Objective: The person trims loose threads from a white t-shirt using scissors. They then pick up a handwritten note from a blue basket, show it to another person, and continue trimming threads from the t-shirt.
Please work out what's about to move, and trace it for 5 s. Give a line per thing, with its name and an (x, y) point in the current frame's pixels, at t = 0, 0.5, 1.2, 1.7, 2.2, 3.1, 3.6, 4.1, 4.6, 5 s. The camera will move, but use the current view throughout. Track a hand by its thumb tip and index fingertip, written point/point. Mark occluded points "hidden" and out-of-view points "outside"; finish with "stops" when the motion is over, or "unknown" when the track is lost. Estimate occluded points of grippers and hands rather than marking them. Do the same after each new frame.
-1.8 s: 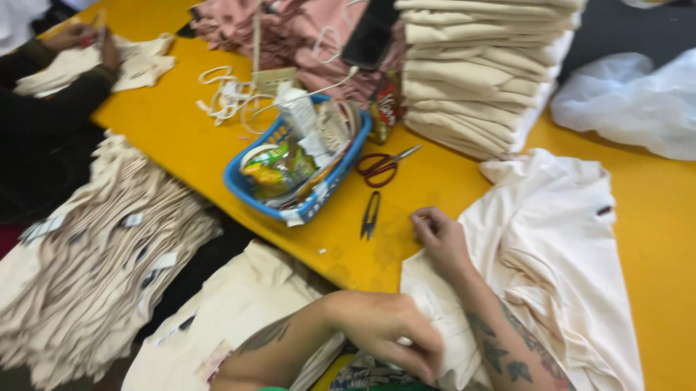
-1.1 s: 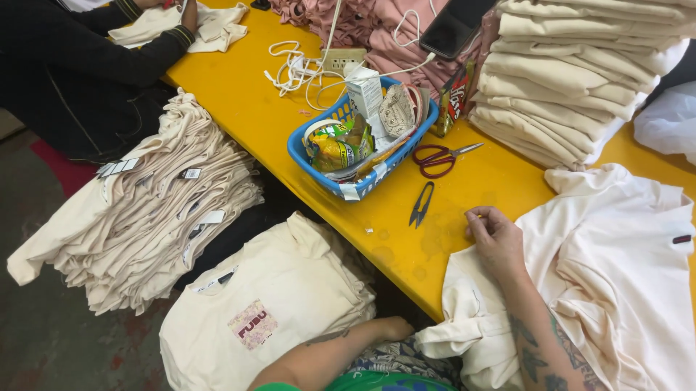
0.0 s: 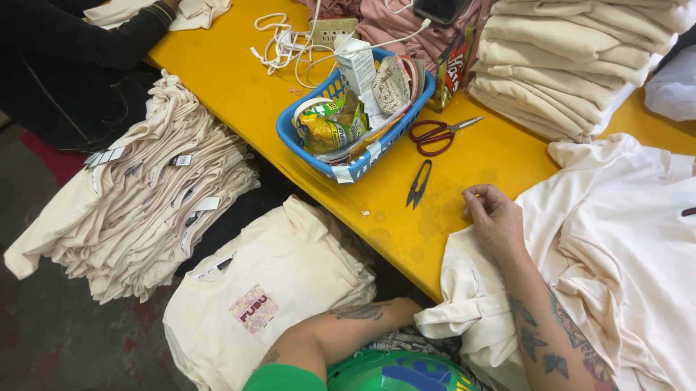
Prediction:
cream-white FUBU t-shirt: (582, 261) (582, 261) (582, 261) (582, 261) (580, 295) (575, 276) (570, 275) (580, 276) (586, 276) (585, 276)
red-handled scissors: (445, 133) (445, 133) (445, 133) (445, 133) (445, 133) (445, 133) (459, 146) (510, 254) stops
left hand: (422, 319)/(410, 323) (418, 309)/(404, 308) (411, 358)/(436, 357) (467, 340)/(491, 336) (568, 288)/(590, 259) (481, 189)/(486, 174) (441, 156)/(441, 143) (478, 251)/(511, 235) (489, 254)/(513, 239) (487, 254)/(513, 237)
right hand: (468, 193)/(465, 195) (465, 191)/(463, 195) (519, 203)/(516, 202) (675, 354)/(674, 343) (631, 337)/(629, 332) (565, 293)/(561, 286) (591, 283)/(595, 276) (588, 283)/(594, 282) stops

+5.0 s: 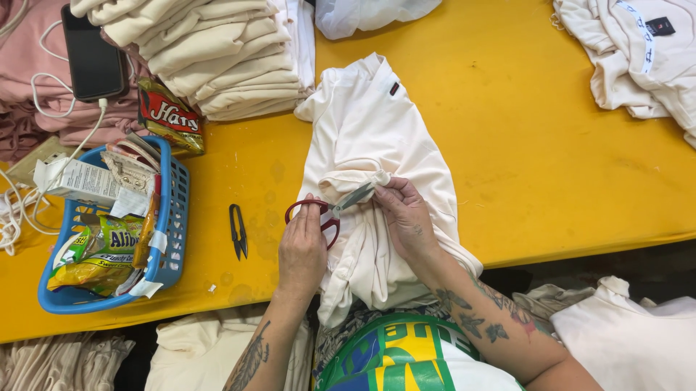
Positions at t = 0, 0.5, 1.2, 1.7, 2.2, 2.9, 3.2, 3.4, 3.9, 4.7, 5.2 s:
cream-white FUBU t-shirt: (375, 185) (376, 184) (376, 184) (374, 184) (373, 185) (374, 184) (373, 184) (374, 183) (370, 188) (415, 192) (431, 204)
red-handled scissors: (328, 212) (330, 211) (330, 212) (332, 217) (342, 212) (348, 210) (337, 209) (336, 212) (268, 194) (250, 201) (250, 201)
left hand: (319, 226)/(317, 202) (319, 230)/(318, 205) (321, 234)/(318, 205) (323, 239)/(322, 208) (336, 236)/(334, 202) (338, 235)/(338, 204) (328, 234)/(327, 200) (326, 236)/(326, 205) (268, 215)/(257, 197) (298, 143)/(292, 132) (332, 100)/(323, 90)
right hand: (378, 187)/(383, 181) (377, 189)/(383, 178) (374, 191)/(381, 171) (387, 182)/(384, 177) (390, 181)/(388, 179) (390, 182)/(387, 179) (389, 182)/(388, 179) (388, 182)/(390, 179) (401, 181)/(399, 178) (496, 159)/(525, 144) (397, 167)/(403, 147)

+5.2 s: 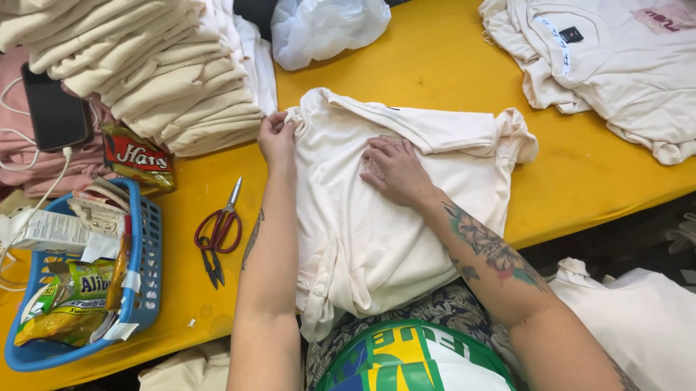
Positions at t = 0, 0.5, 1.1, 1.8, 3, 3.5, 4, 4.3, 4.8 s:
cream-white FUBU t-shirt: (397, 206) (394, 215) (368, 215) (355, 212) (343, 219) stops
left hand: (293, 121)/(284, 112) (312, 186)/(313, 182) (312, 159)/(314, 148) (280, 154)/(293, 150) (296, 157)/(298, 154) (308, 163)/(309, 158) (295, 159)/(293, 151) (300, 160)/(296, 150) (301, 165)/(292, 145)
right hand: (360, 175)/(364, 157) (388, 168)/(394, 144) (354, 153)/(353, 155) (337, 151)/(336, 170) (333, 158)/(318, 126) (340, 145)/(329, 119) (342, 152)/(327, 141) (345, 144)/(328, 137) (338, 144)/(322, 135)

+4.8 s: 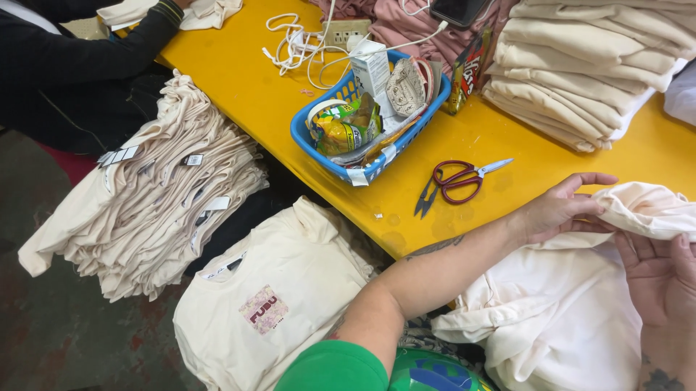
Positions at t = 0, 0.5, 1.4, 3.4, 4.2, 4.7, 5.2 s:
cream-white FUBU t-shirt: (582, 288) (582, 290) (575, 285) hidden hidden (590, 299) (593, 298)
white handwritten note with photo: hidden hidden hidden (253, 15) (287, 35) (382, 63) (394, 76)
left hand: (605, 209)/(615, 183) (608, 213)/(619, 186) (614, 210)/(623, 191) (566, 195)/(574, 171) (282, 52)/(279, 42) (375, 85)/(367, 62) (387, 96)/(381, 76)
right hand: (682, 234)/(664, 206) (690, 234)/(680, 202) (685, 234)/(668, 209) unknown

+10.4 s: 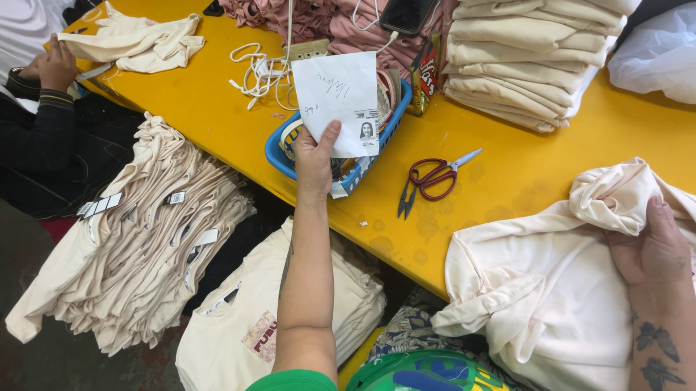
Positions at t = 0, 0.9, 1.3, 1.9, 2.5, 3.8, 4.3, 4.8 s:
cream-white FUBU t-shirt: (565, 275) (564, 269) (570, 268) (573, 264) (533, 274) (552, 272) (614, 281) (583, 280)
white handwritten note with photo: (337, 104) (335, 76) (342, 27) (359, 37) (371, 41) (384, 41) (364, 32) (380, 37)
left hand: (336, 123)/(330, 105) (300, 80)/(300, 79) (313, 37)/(312, 36) (329, 41)/(329, 43) (335, 45)/(336, 45) (351, 48)/(358, 42) (348, 53)/(316, 27) (361, 55)/(331, 25)
right hand: (654, 193)/(638, 171) (663, 194)/(631, 168) (665, 191)/(649, 165) (627, 189)/(633, 185) (407, 102)/(382, 72) (572, 206)/(573, 196) (562, 203)/(565, 198) (437, 167)/(436, 117)

